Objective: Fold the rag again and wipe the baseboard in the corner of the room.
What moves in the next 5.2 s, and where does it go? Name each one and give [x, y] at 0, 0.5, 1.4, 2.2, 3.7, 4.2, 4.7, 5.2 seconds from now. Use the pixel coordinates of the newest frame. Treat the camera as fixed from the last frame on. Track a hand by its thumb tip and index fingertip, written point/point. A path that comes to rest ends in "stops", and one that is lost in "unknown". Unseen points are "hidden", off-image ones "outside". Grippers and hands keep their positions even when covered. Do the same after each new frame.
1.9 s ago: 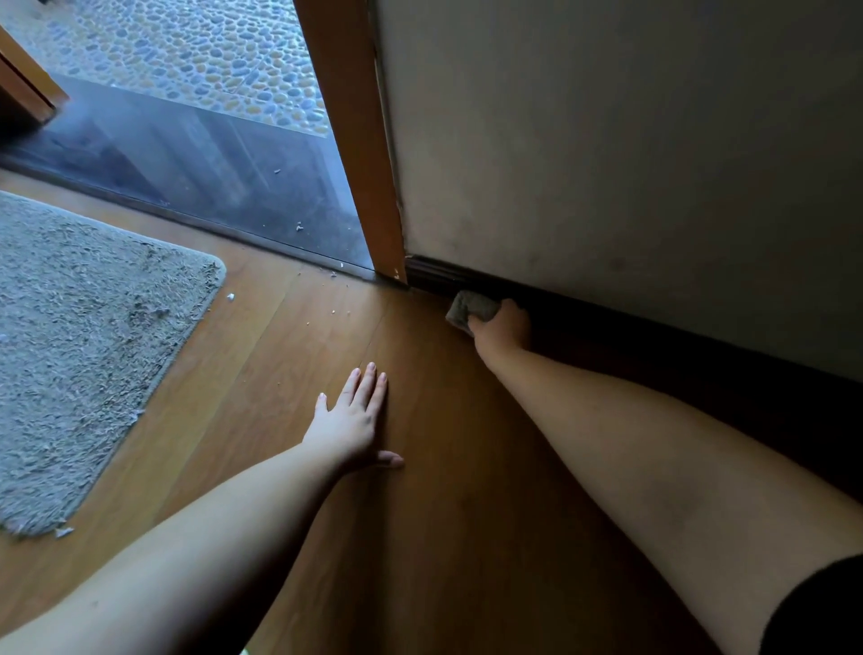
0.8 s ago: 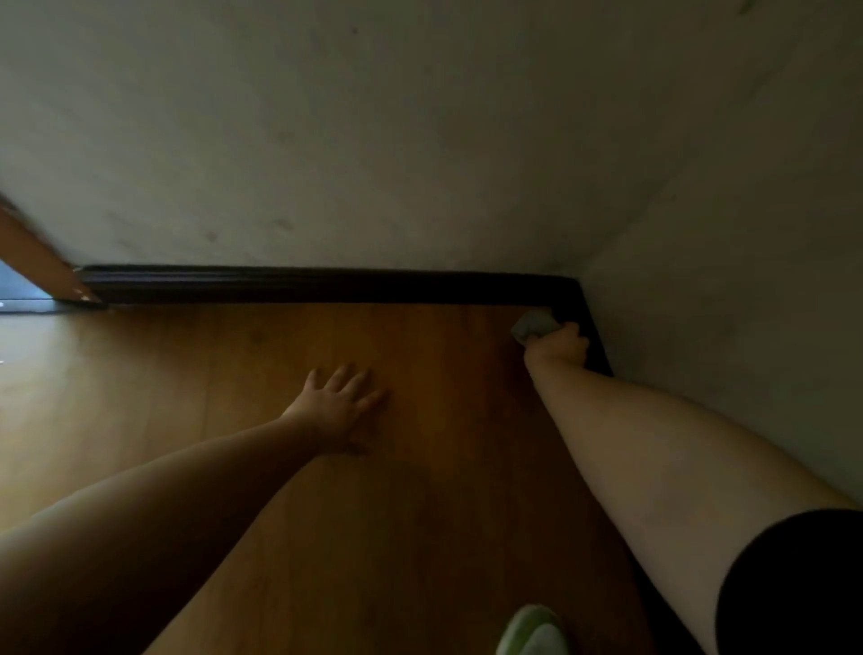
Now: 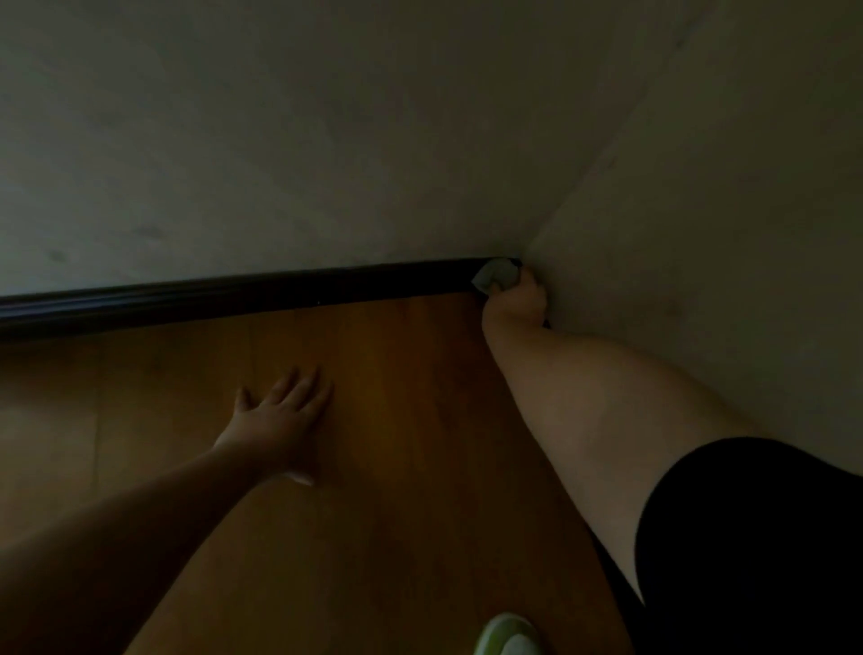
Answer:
gray rag: [495, 275] [388, 294] [459, 271] [298, 288] [220, 305] [281, 309] [236, 308] [179, 313]
left hand: [314, 483]/[328, 378] [315, 483]/[332, 374] [313, 477]/[327, 377] [217, 489]/[182, 386] [172, 497]/[140, 399] [175, 492]/[147, 391] [106, 504]/[43, 405] [73, 550]/[21, 438]
right hand: [502, 281]/[520, 271] [381, 304]/[403, 283] [449, 277]/[472, 267] [282, 297]/[315, 286] [208, 322]/[244, 293] [279, 321]/[301, 287] [222, 318]/[264, 291] [159, 324]/[207, 297]

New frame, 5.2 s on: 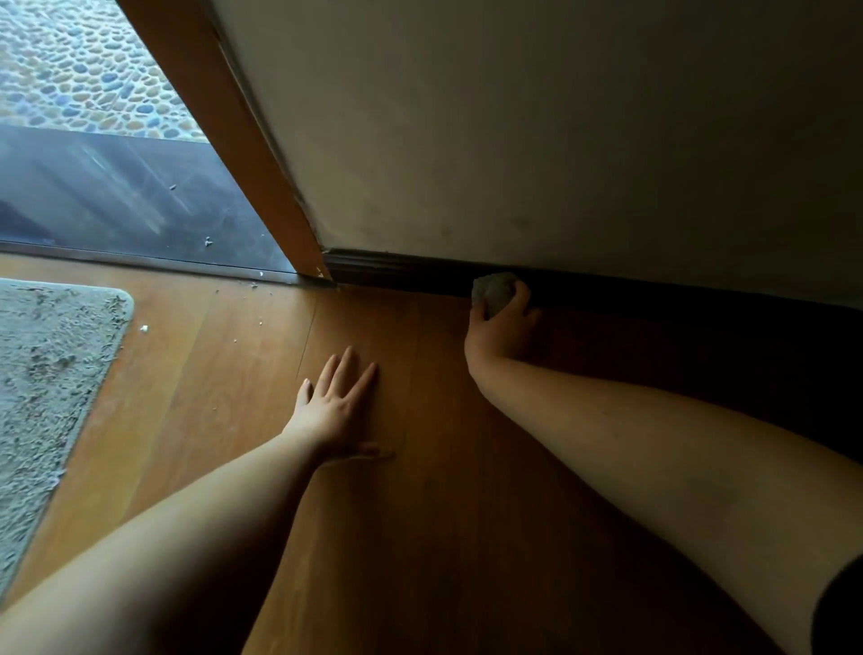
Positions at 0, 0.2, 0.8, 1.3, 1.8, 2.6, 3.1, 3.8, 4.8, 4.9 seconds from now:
gray rag: [494, 292] [472, 290] [389, 275] [303, 289] [380, 328] [805, 321] outside [763, 306] [679, 287] [623, 283]
left hand: [386, 452]/[371, 357] [373, 452]/[354, 358] [344, 453]/[319, 372] [342, 456]/[318, 374] [370, 437]/[349, 378] [542, 455]/[551, 374] [536, 459]/[560, 366] [538, 457]/[555, 370] [509, 405]/[499, 345] [507, 407]/[493, 350]
right hand: [480, 298]/[516, 283] [461, 297]/[492, 281] [375, 283]/[412, 268] [302, 297]/[323, 278] [377, 337]/[393, 309] [804, 324]/[845, 307] [852, 318]/outside [757, 307]/[775, 299] [661, 293]/[691, 296] [609, 290]/[635, 292]

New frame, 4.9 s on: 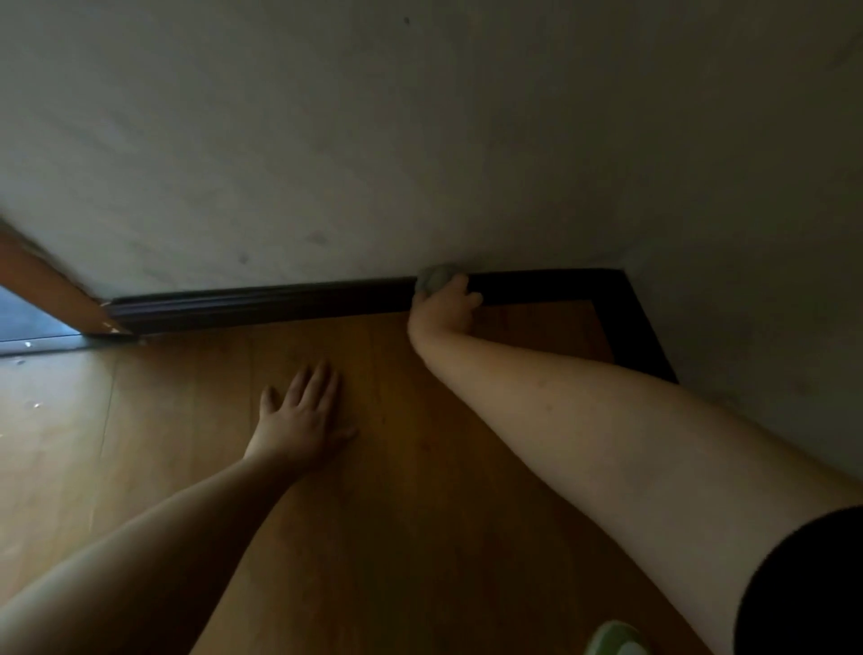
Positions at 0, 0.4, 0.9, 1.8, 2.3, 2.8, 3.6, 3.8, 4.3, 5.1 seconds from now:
gray rag: [437, 280] [407, 297] [427, 284] [339, 293] [355, 300] [252, 308] [225, 308] [215, 304] [59, 336] [296, 302]
left hand: [355, 422]/[335, 368] [328, 443]/[326, 383] [330, 453]/[331, 395] [234, 475]/[185, 418] [250, 448]/[199, 402] [215, 518]/[183, 432] [203, 539]/[155, 458] [207, 531]/[169, 445] [192, 541]/[166, 450] [243, 478]/[226, 403]
right hand: [426, 289]/[450, 286] [397, 303]/[419, 286] [418, 289]/[442, 278] [324, 310]/[356, 289] [346, 308]/[361, 287] [245, 317]/[266, 297] [223, 318]/[238, 290] [211, 319]/[230, 290] [63, 354]/[66, 318] [295, 315]/[298, 288]

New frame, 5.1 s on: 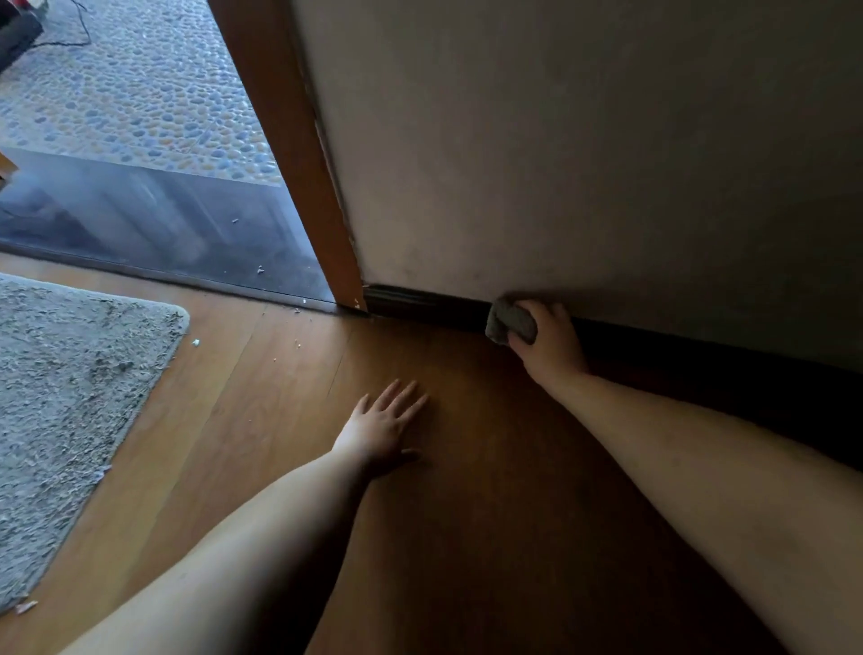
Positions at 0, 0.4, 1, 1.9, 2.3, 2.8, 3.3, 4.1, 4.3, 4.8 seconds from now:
gray rag: [510, 320] [692, 372] [837, 424] [716, 471] [795, 497] outside outside [820, 418] [814, 408] [831, 433]
left hand: [424, 452]/[427, 386] [543, 438]/[560, 385] [544, 479]/[580, 420] [534, 513]/[585, 415] [577, 563]/[646, 476] [593, 553]/[658, 480] [595, 546]/[661, 486] [656, 508]/[694, 463] [644, 511]/[676, 466] [636, 510]/[671, 466]
right hand: [507, 331]/[513, 309] [691, 385]/[683, 375] [831, 423]/[832, 424] [710, 481]/[740, 455] [785, 507]/[807, 475] outside outside [808, 425]/[844, 424] [807, 410]/[828, 421] [828, 440]/[848, 452]

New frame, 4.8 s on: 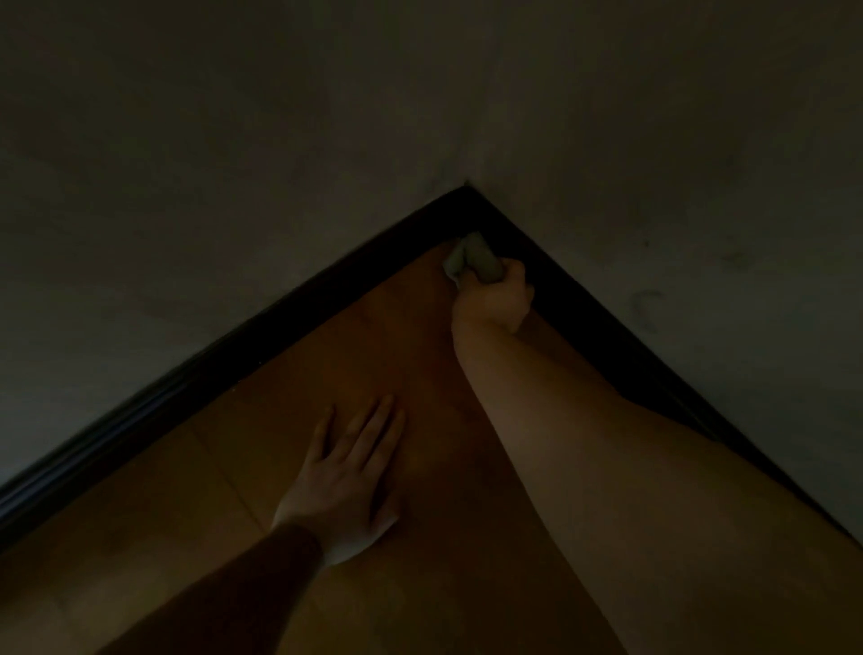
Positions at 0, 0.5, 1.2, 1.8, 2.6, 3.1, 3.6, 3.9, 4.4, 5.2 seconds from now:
gray rag: [472, 259] [457, 268] [483, 256] [630, 400] [581, 358] [714, 486] [697, 509] [718, 483] [827, 593] outside
left hand: [403, 492]/[397, 414] [404, 495]/[399, 416] [403, 495]/[400, 415] [408, 490]/[401, 409] [502, 597]/[475, 469] [501, 593]/[475, 466] outside/[535, 510] outside/[550, 532] outside/[553, 532] outside/[641, 623]
right hand: [474, 269]/[493, 263] [450, 274]/[477, 256] [488, 252]/[505, 248] [629, 400]/[645, 395] [584, 366]/[609, 357] [712, 494]/[734, 488] [695, 522]/[721, 509] [721, 491]/[738, 483] [826, 603]/[852, 597] outside

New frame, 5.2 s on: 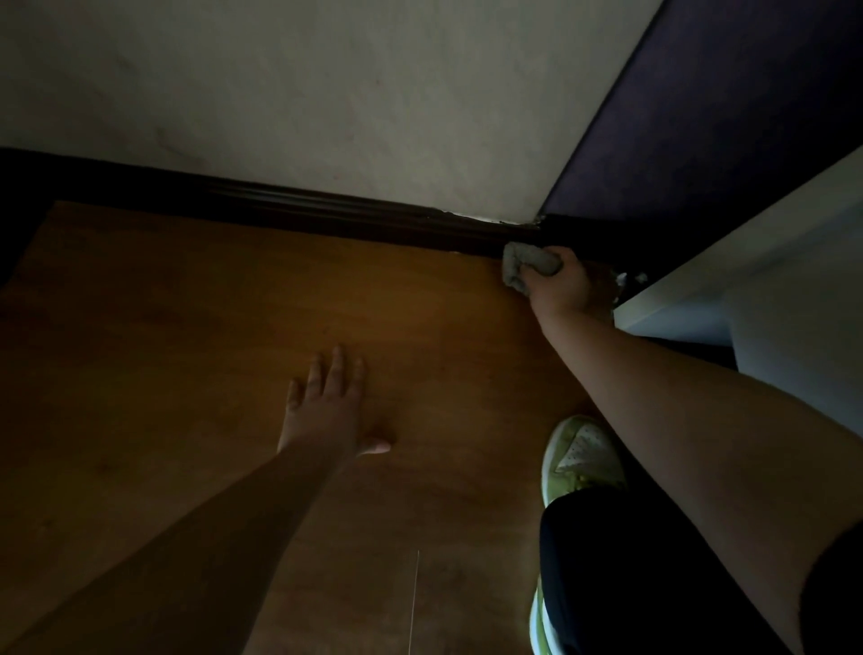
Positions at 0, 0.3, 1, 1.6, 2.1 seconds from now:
gray rag: [527, 265] [510, 276] [478, 260] [482, 258] [334, 240]
left hand: [390, 440]/[357, 351] [391, 441]/[358, 351] [391, 441]/[357, 353] [345, 412]/[329, 348] [241, 390]/[205, 332]
right hand: [525, 266]/[538, 253] [504, 283]/[531, 275] [473, 267]/[493, 252] [479, 264]/[501, 249] [325, 244]/[348, 224]

